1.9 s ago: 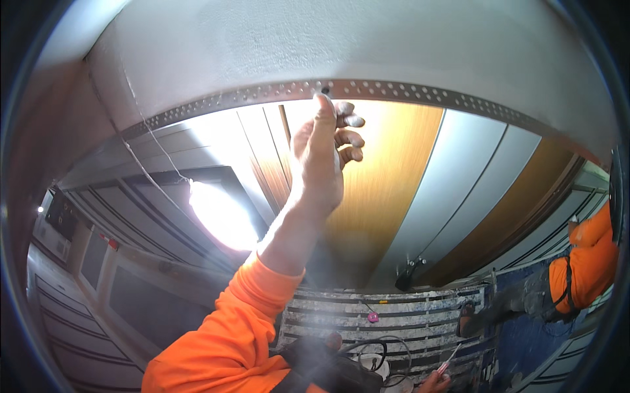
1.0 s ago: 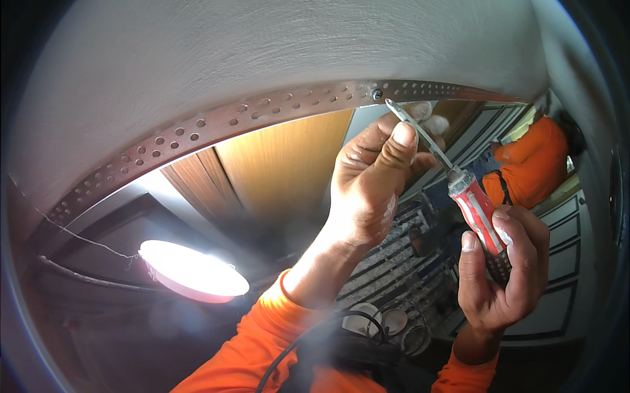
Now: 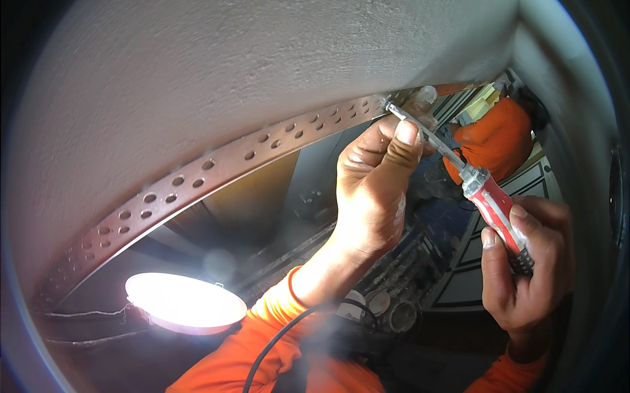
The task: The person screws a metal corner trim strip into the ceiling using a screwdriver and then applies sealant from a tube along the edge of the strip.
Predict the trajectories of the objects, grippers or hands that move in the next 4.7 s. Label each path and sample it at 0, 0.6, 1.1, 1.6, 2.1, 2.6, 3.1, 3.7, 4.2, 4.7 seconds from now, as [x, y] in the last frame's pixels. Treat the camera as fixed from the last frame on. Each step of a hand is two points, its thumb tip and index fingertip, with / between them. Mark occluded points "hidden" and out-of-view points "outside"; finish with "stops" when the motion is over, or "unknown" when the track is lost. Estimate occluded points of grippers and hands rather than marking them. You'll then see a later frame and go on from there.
red and white handled screwdriver: [478, 186] [483, 187] [475, 186] [468, 183] [484, 180] [489, 186] [498, 179] [505, 167] [507, 173] [496, 173]
left hand: [404, 128]/[428, 127] [409, 115]/[432, 113] [402, 110]/[424, 100] [400, 117]/[426, 102] [408, 108]/[434, 95] [415, 109]/[441, 106] [427, 102]/[452, 104] [438, 97]/[459, 97] [436, 96]/[466, 98] [431, 95]/[459, 92]
right hand: [502, 235]/[518, 209] [501, 229]/[514, 208] [494, 229]/[502, 200] [499, 221]/[491, 194] [505, 244]/[523, 226] [507, 235]/[528, 203] [510, 230]/[529, 186] [527, 223]/[535, 182] [534, 206]/[531, 169] [523, 207]/[514, 180]

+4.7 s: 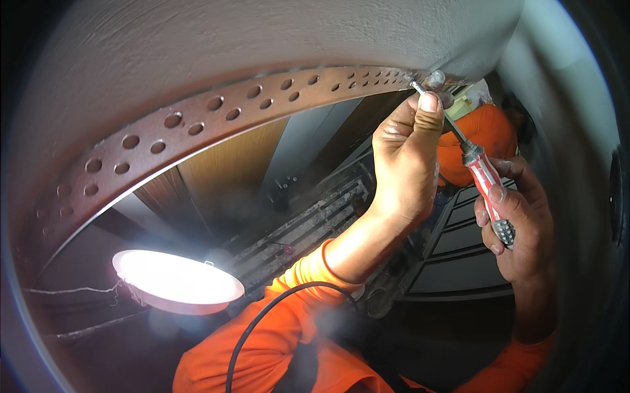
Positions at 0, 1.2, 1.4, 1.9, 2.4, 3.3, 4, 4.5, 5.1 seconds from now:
red and white handled screwdriver: [475, 159] [493, 176] [481, 159] [478, 172] [499, 199] [483, 176] [456, 237] [436, 250] [424, 253]
left hand: [430, 95]/[451, 95] [444, 107]/[461, 119] [429, 91]/[448, 97] [434, 101]/[456, 103] [459, 113]/[476, 119] [429, 103]/[454, 98] [365, 93]/[381, 89] [313, 103]/[336, 95] [308, 85]/[289, 95]
right hand: [497, 187]/[489, 168] [524, 193]/[511, 184] [504, 191]/[500, 167] [499, 204]/[488, 179] [503, 228]/[512, 204] [499, 218]/[505, 179] [459, 264]/[469, 243] [438, 263]/[439, 256] [427, 261]/[426, 257]

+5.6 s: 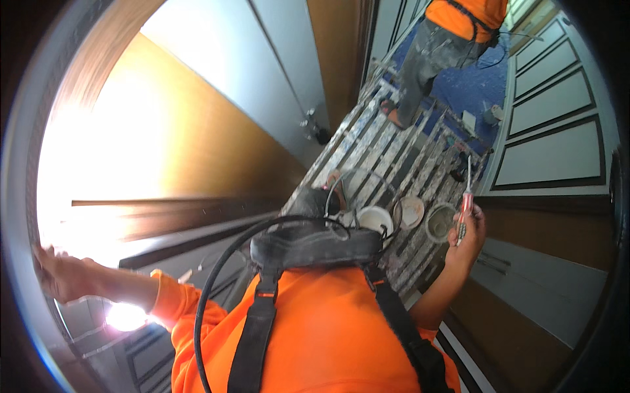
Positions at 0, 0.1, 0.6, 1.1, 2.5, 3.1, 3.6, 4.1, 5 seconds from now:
red and white handled screwdriver: [467, 200] [467, 189] [402, 61] [375, 18] outside outside stops
left hand: [38, 248]/[41, 246] [40, 251]/[42, 251] [47, 241]/[52, 239] [54, 242]/[60, 243] unknown
right hand: [470, 209]/[471, 204] [471, 200]/[471, 195] [409, 69]/[410, 69] [381, 22]/[379, 24] outside outside outside outside outside

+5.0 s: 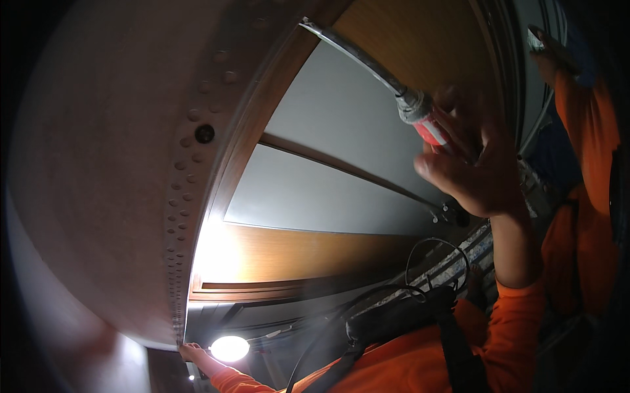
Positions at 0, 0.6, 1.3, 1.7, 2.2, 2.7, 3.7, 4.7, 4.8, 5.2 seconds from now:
red and white handled screwdriver: [415, 108] [416, 121] [425, 82] [415, 109] [419, 81] [414, 99] [499, 181] [254, 293] [249, 293] [234, 303]
left hand: [183, 344]/[186, 347] [181, 344]/[185, 348] [181, 343]/[184, 347] [181, 344]/[184, 346] [182, 343]/[185, 345] [180, 342]/[184, 346] [179, 343]/[183, 341] [195, 341]/[194, 337] [202, 331]/[202, 322] [192, 316]/[193, 298]
right hand: [423, 150]/[427, 91] [455, 133]/[396, 132] [430, 117]/[445, 78] [451, 126]/[405, 103] [424, 120]/[444, 76] [433, 130]/[411, 89] [512, 189]/[487, 177] [269, 308]/[265, 289] [265, 307]/[259, 289] [261, 308]/[252, 291]

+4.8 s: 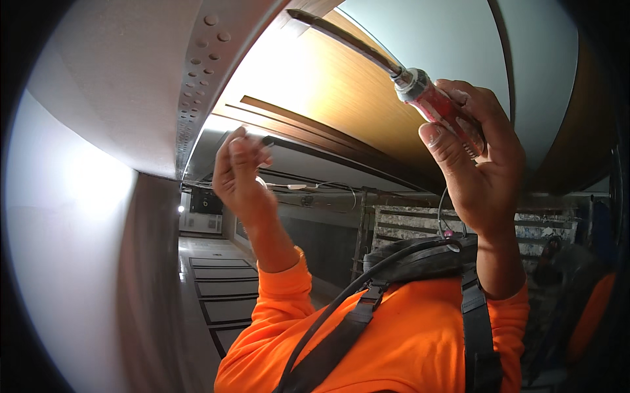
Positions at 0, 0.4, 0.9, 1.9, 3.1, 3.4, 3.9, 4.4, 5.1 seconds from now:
red and white handled screwdriver: [414, 86] [403, 81] [398, 86] [399, 86] [369, 94] [372, 105] [373, 84] [368, 104] [460, 138]
left hand: [229, 146]/[233, 132] [258, 59]/[278, 29] [252, 60]/[266, 34] [256, 54]/[259, 27] [294, 72]/[308, 38] [294, 62]/[302, 42] [270, 54]/[289, 28] [249, 45]/[270, 31] [226, 61]/[232, 35]
right hand: [433, 132]/[445, 91] [429, 129]/[435, 84] [430, 132]/[433, 86] [419, 123]/[424, 84] [385, 140]/[403, 102] [416, 118]/[405, 139] [402, 130]/[420, 81] [405, 139]/[383, 115] [493, 162]/[466, 150]

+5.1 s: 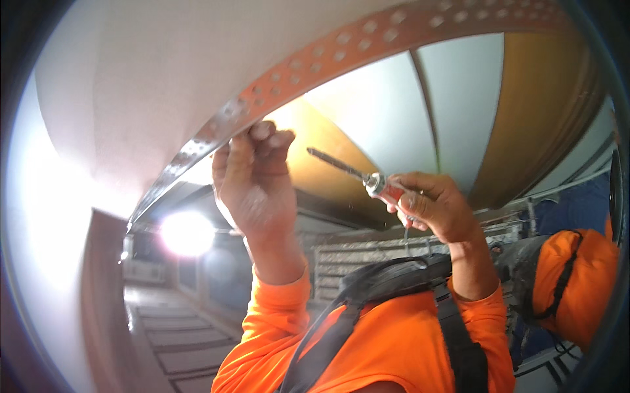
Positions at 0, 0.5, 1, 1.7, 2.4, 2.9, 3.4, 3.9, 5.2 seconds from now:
red and white handled screwdriver: [378, 186] [510, 186] hidden [547, 161] [507, 143] [498, 138] [453, 141] [397, 157] [177, 347]
left hand: [230, 140]/[236, 122] [246, 137]/[255, 125] [232, 141]/[245, 129] [198, 175]/[222, 161] [144, 207]/[162, 201] [137, 217]/[147, 214] [157, 214]/[162, 214] [310, 367]/[314, 367] [247, 389]/[248, 389]
right hand: [401, 198]/[384, 193] [520, 212]/[509, 184] unknown

